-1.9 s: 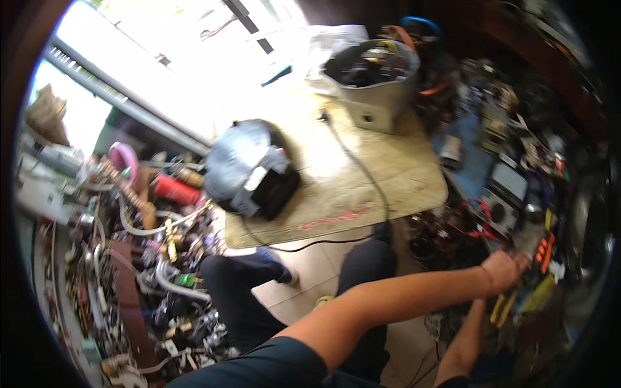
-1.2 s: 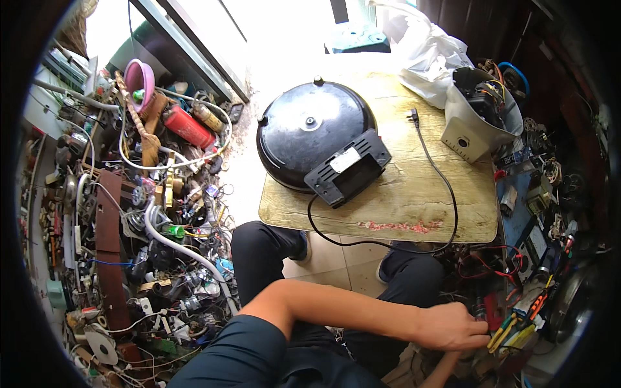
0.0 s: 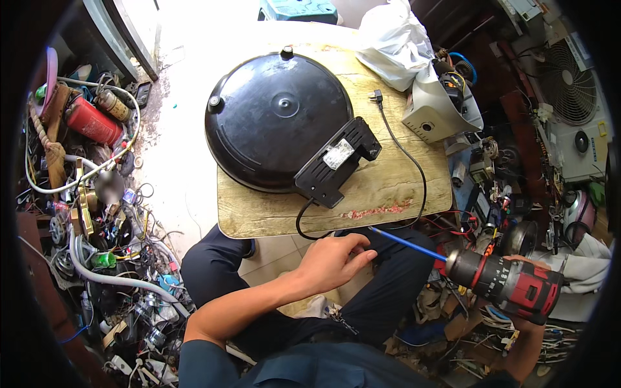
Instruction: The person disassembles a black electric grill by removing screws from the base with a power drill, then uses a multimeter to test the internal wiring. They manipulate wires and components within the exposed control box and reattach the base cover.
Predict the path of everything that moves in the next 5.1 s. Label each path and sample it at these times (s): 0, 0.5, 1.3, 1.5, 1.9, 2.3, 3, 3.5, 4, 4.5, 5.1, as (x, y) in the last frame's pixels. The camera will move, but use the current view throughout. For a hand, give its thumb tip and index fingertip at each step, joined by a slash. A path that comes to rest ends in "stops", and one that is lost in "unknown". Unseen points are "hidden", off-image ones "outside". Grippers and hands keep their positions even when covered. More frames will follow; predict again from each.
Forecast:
red and black cordless drill: (509, 283) (487, 251) (462, 233) (453, 236) (444, 228) (449, 221) (443, 222) (440, 236) (460, 228) (434, 213) (426, 203)
left hand: (372, 253)/(366, 246) (346, 219)/(345, 220) (336, 203)/(346, 212) (334, 203)/(345, 212) (333, 201)/(348, 212) (338, 203)/(352, 210) (358, 234)/(346, 235) (327, 204)/(321, 194) (307, 181)/(299, 181) (301, 178)/(296, 177) (294, 176)/(291, 177)
right hand: (495, 300)/(514, 265) (480, 280)/(489, 243) (457, 263)/(462, 217) (447, 265)/(448, 219) (445, 257)/(457, 216) (457, 252)/(478, 217) (456, 254)/(461, 219) (450, 260)/(454, 226) (465, 259)/(473, 220) (445, 243)/(442, 206) (441, 243)/(444, 198)

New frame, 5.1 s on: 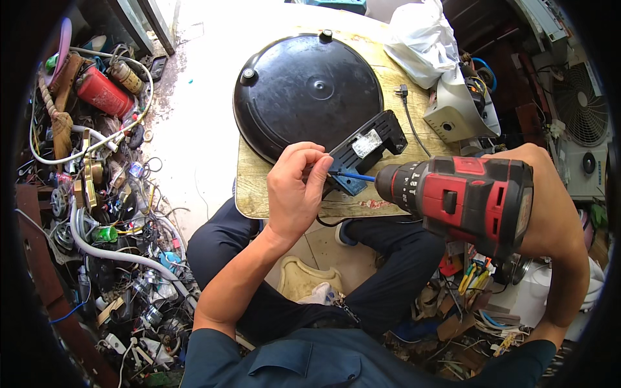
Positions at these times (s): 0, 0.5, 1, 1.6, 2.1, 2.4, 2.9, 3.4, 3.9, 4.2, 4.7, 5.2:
red and black cordless drill: (460, 198) (459, 183) (458, 199) (461, 209) (492, 199) (505, 164) (500, 151) (498, 150) (497, 128) (500, 120) (500, 121) (514, 141)
left hand: (328, 159)/(324, 160) (331, 161)/(325, 160) (331, 162)/(329, 158) (331, 175)/(330, 170) (334, 181)/(341, 172) (340, 185)/(341, 184) (336, 185)/(341, 172) (334, 183)/(338, 181) (330, 178)/(337, 170) (329, 179)/(338, 168) (331, 176)/(338, 168) (405, 199)/(411, 199)
right hand: (470, 236)/(477, 196) (478, 214)/(492, 186) (469, 232)/(481, 199) (472, 238)/(484, 203) (500, 232)/(510, 205) (517, 200)/(523, 177) (509, 189)/(510, 165) (507, 186)/(509, 164) (510, 171)/(500, 150) (510, 167)/(503, 143) (510, 165)/(502, 145) (513, 182)/(510, 157)

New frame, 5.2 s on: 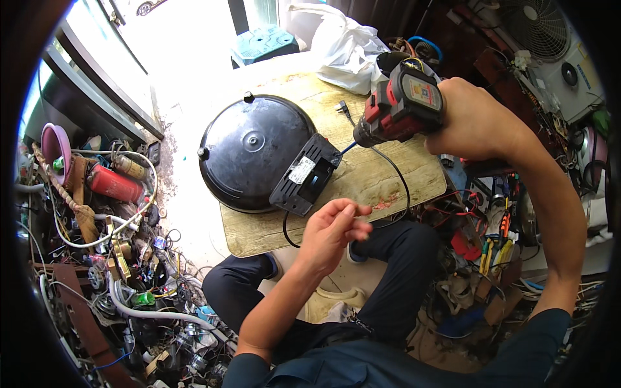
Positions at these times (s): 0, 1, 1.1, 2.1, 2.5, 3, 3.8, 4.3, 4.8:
red and black cordless drill: (402, 107) (528, 228) (531, 230) (503, 168) (499, 160) (493, 154) stops
left hand: (348, 205)/(355, 204) (387, 176)/(388, 176) (384, 175)/(385, 175) (403, 172)/(402, 175) (411, 168)/(409, 169) (401, 158)/(405, 165) (343, 236)/(348, 233) (192, 196)/(233, 190) (191, 191)/(231, 186)
right hand: (439, 145)/(429, 121) (510, 242)/(514, 230) (511, 241)/(516, 229) (487, 160)/(491, 163) (487, 151)/(491, 154) (472, 150)/(481, 153) (381, 177)/(385, 165) (336, 169)/(333, 149) (303, 219)/(315, 201)

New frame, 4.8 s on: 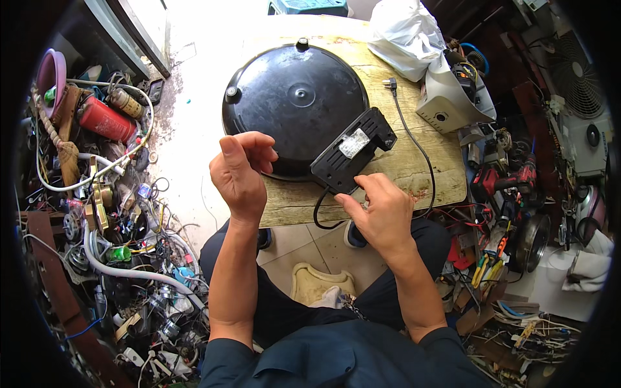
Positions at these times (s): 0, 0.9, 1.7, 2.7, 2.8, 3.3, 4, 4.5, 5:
black plastic control box cover: (352, 146) (356, 145) (382, 171) (462, 165) (458, 161) (432, 143) stops
left hand: (219, 140)/(269, 144) (232, 134)/(273, 141) (266, 128)/(286, 138) (250, 129)/(273, 135) (249, 129)/(273, 135) (248, 131)/(270, 137) (218, 131)/(228, 119) (230, 131)/(227, 115) (238, 127)/(215, 112)
right hand: (341, 200)/(358, 181) (343, 193)/(358, 182) (353, 195)/(363, 194) (458, 178)/(464, 179) (459, 176)/(464, 177) (454, 157)/(453, 155) (418, 160)/(424, 146) (392, 150)/(405, 130) (385, 159)/(404, 140)

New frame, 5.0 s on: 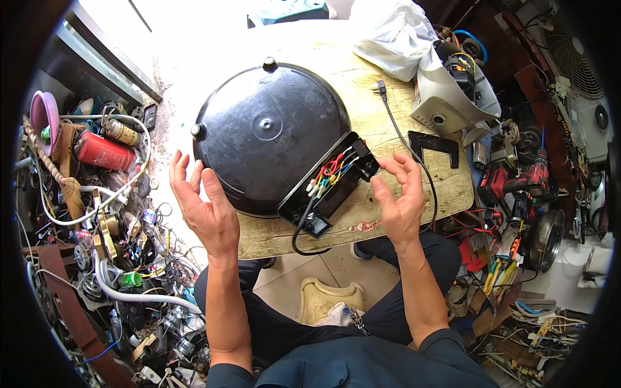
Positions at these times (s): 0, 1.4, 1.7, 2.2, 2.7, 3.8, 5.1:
black power cord with plug: (435, 199) (432, 211) (407, 192) (376, 246) stops
red and black multimeter test leads: (480, 221) (480, 221) (480, 221) (480, 221) (480, 221) (530, 297) (463, 224)
left hand: (205, 169)/(184, 154) (224, 166)/(214, 160) (345, 249)/(346, 238) (351, 218)/(342, 207) (361, 237)/(356, 224) (363, 274)/(365, 262) (470, 288)/(460, 291)
right hand: (372, 181)/(394, 155) (433, 209)/(438, 201) (404, 176)/(406, 181) (389, 244)/(390, 236) (428, 214)/(438, 209) (505, 287)/(504, 281) (454, 229)/(457, 217)

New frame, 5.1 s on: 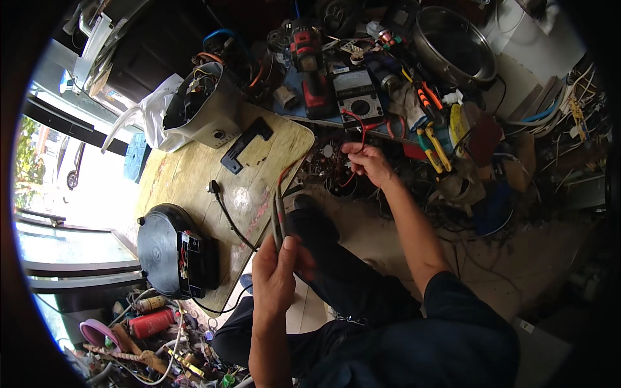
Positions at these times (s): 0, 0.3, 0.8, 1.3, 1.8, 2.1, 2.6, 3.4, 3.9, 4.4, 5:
red and black multimeter test leads: (289, 175) (236, 172) (280, 253) (333, 253) (323, 244) (380, 242) (366, 226) (335, 209) (338, 196) (334, 193) (295, 239)
left hand: (288, 238)/(298, 243) (242, 330)/(258, 316) outside outside outside outside/(267, 383) (233, 373)/(251, 363) (201, 319)/(219, 321) (200, 283)/(217, 290) (203, 269)/(218, 279) (223, 370)/(234, 367)
right hand: (347, 158)/(345, 146) (365, 154)/(363, 142) (363, 160)/(357, 148) (351, 187)/(351, 189) (332, 175)/(337, 177) (340, 191)/(342, 202) (343, 187)/(338, 197) (323, 196)/(323, 203) (283, 177)/(284, 185) (269, 173)/(272, 181) (349, 219)/(346, 220)

